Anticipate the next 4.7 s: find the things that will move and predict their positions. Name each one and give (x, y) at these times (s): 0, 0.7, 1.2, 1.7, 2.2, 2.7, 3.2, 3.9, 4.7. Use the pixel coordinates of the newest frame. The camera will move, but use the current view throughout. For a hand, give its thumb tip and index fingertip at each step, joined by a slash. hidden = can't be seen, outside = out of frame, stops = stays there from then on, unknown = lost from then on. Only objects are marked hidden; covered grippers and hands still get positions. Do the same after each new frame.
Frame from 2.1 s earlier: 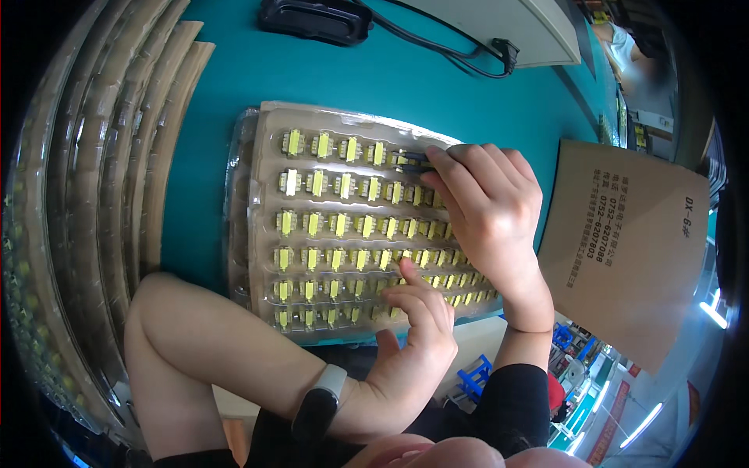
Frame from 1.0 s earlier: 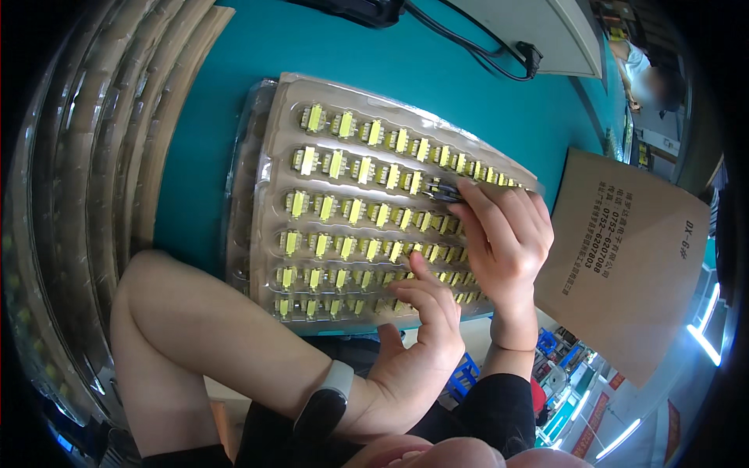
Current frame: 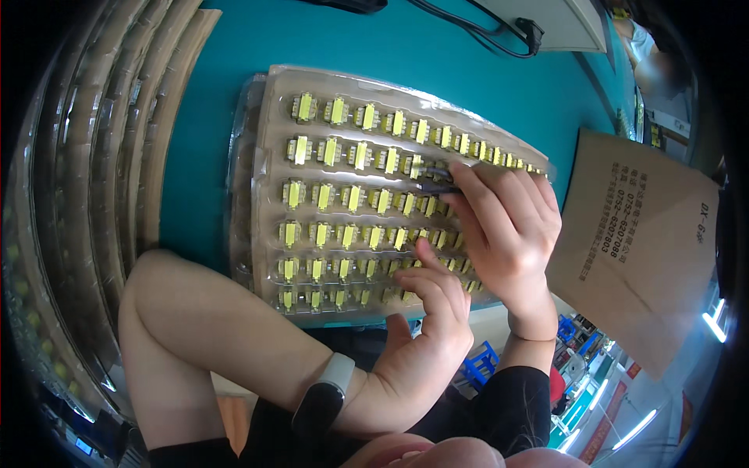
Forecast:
small snips with black blades and yellow handle: (441, 183) (441, 207) (444, 210) (442, 218) (431, 240) (425, 244) (424, 243) (420, 240) (426, 269)
left hand: (390, 303)/(424, 259) (387, 303)/(423, 261) (386, 302)/(421, 265) (381, 311)/(419, 270) (374, 328)/(414, 286) (383, 312)/(407, 283) (398, 324)/(400, 281) (379, 328)/(413, 282) (383, 331)/(400, 306)
right hand: (453, 201)/(458, 167) (453, 224)/(458, 193) (457, 225)/(460, 199) (454, 234)/(460, 208) (445, 251)/(450, 225) (444, 262)/(448, 233) (442, 260)/(447, 232) (435, 255)/(437, 224) (439, 277)/(443, 255)

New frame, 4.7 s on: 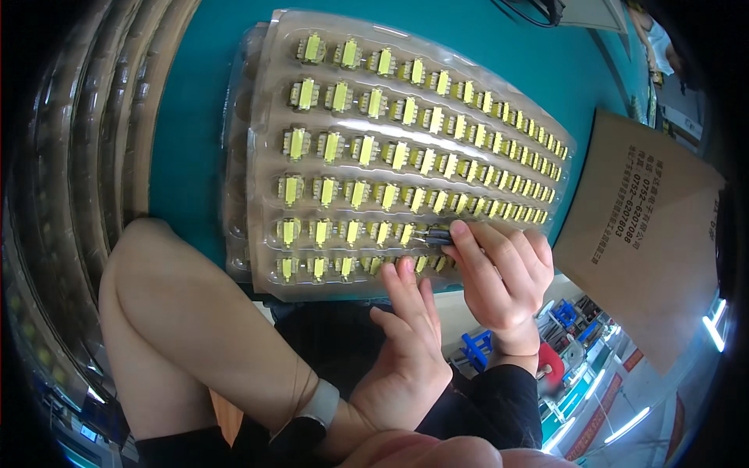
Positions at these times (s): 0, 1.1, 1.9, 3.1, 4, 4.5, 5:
small snips with black blades and yellow handle: (442, 238) (432, 240) (438, 269) (434, 272) (416, 266) stops
left hand: (393, 306)/(412, 277) (384, 323)/(396, 293) (371, 322)/(385, 298) (368, 325)/(373, 301) (366, 326)/(372, 302) (362, 327)/(376, 301) (364, 324)/(379, 302)
right hand: (456, 247)/(462, 222) (446, 253)/(451, 223) (446, 274)/(456, 251) (444, 276)/(453, 256) (432, 276)/(437, 252) stops

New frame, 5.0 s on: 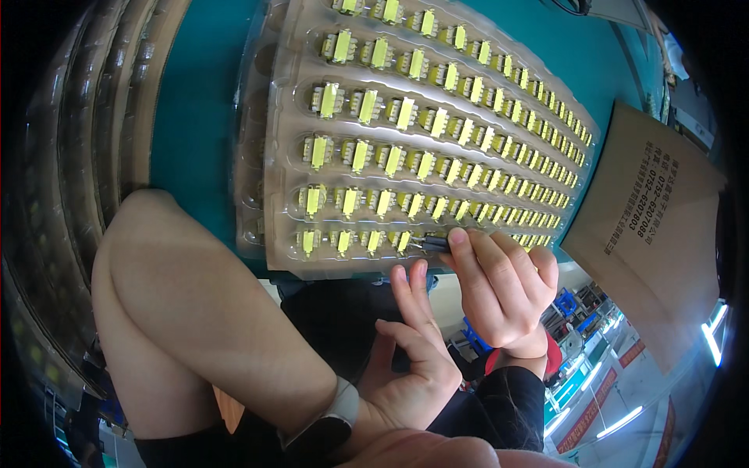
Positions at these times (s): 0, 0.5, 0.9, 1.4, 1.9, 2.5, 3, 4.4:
small snips with black blades and yellow handle: (439, 243) (440, 249) (439, 249) (438, 249) (429, 242) (427, 246) (458, 214) (450, 215)

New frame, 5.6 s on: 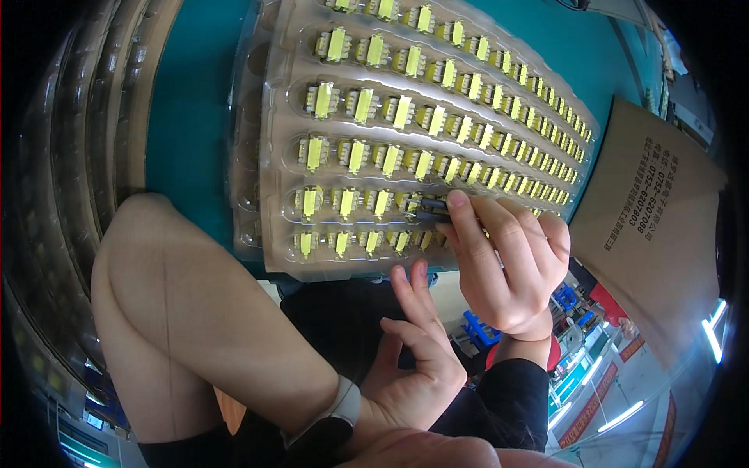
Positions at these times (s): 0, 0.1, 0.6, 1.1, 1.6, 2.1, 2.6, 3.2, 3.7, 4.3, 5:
small snips with black blades and yellow handle: (437, 209) (434, 210) (470, 194) (469, 174) (470, 181) (457, 175) (472, 160) (475, 135) (472, 138) (462, 135) (444, 126)
right hand: (463, 240)/(465, 190) (461, 240)/(463, 190) (480, 210)/(493, 178) (482, 190)/(492, 157) (483, 197)/(496, 166) (470, 196)/(483, 157) (483, 178)/(499, 143) (487, 152)/(499, 121) (486, 156)/(497, 125) (478, 152)/(488, 120) (468, 149)/(466, 112)

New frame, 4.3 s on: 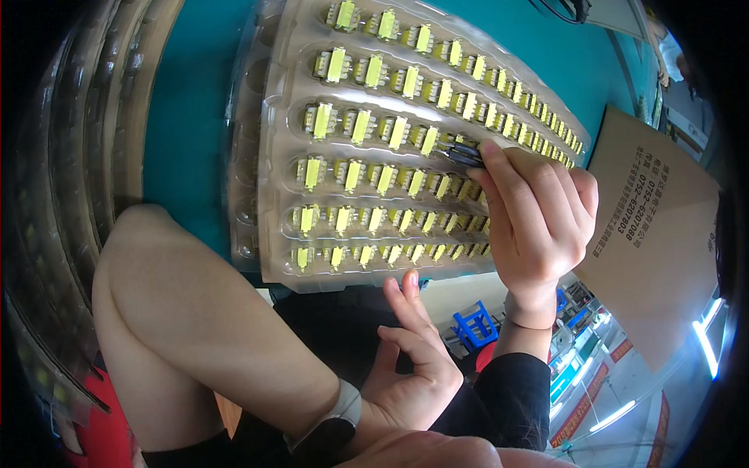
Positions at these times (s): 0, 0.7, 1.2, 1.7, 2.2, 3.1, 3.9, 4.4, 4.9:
small snips with black blades and yellow handle: (468, 156) (451, 146) (562, 198) (565, 208) (559, 212) (564, 206) (568, 212) (500, 141) (486, 115)
left hand: (386, 314)/(400, 288) (383, 311)/(397, 285) (478, 323)/(485, 301) (406, 221)/(423, 177) (411, 200)/(422, 146) (450, 193)/(442, 156) (448, 214)/(442, 167) (417, 215)/(439, 189) (416, 223)/(437, 199)
right hand: (482, 172)/(494, 143) (472, 167)/(474, 134) (562, 220)/(587, 191) (572, 208)/(575, 195) (565, 211)/(565, 196) (573, 206)/(577, 189) (593, 212)/(598, 189) (500, 157)/(519, 130) (493, 133)/(504, 108)

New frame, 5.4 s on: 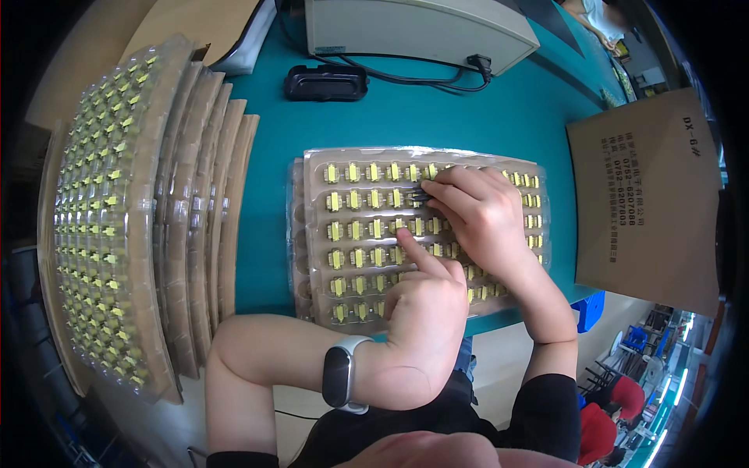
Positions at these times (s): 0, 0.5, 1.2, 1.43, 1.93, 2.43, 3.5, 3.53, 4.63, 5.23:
small snips with black blades and yellow handle: (425, 197) (423, 197) (426, 197) (414, 200) (414, 199) (431, 204) (430, 210) (430, 210) (415, 208) (440, 179)
left hand: (413, 289)/(418, 275) (412, 288)/(417, 270) (419, 287)/(424, 267) (411, 287)/(414, 266) (413, 288)/(414, 264) (426, 295)/(425, 267) (418, 307)/(426, 274) (419, 308)/(427, 274) (424, 315)/(423, 270) (422, 318)/(431, 275)
right hand: (436, 206)/(431, 188) (437, 208)/(429, 188) (444, 213)/(437, 192) (435, 214)/(423, 191) (433, 216)/(421, 191) (447, 217)/(436, 194) (453, 221)/(436, 201) (454, 222)/(437, 201) (426, 235)/(424, 200) (451, 185)/(445, 171)

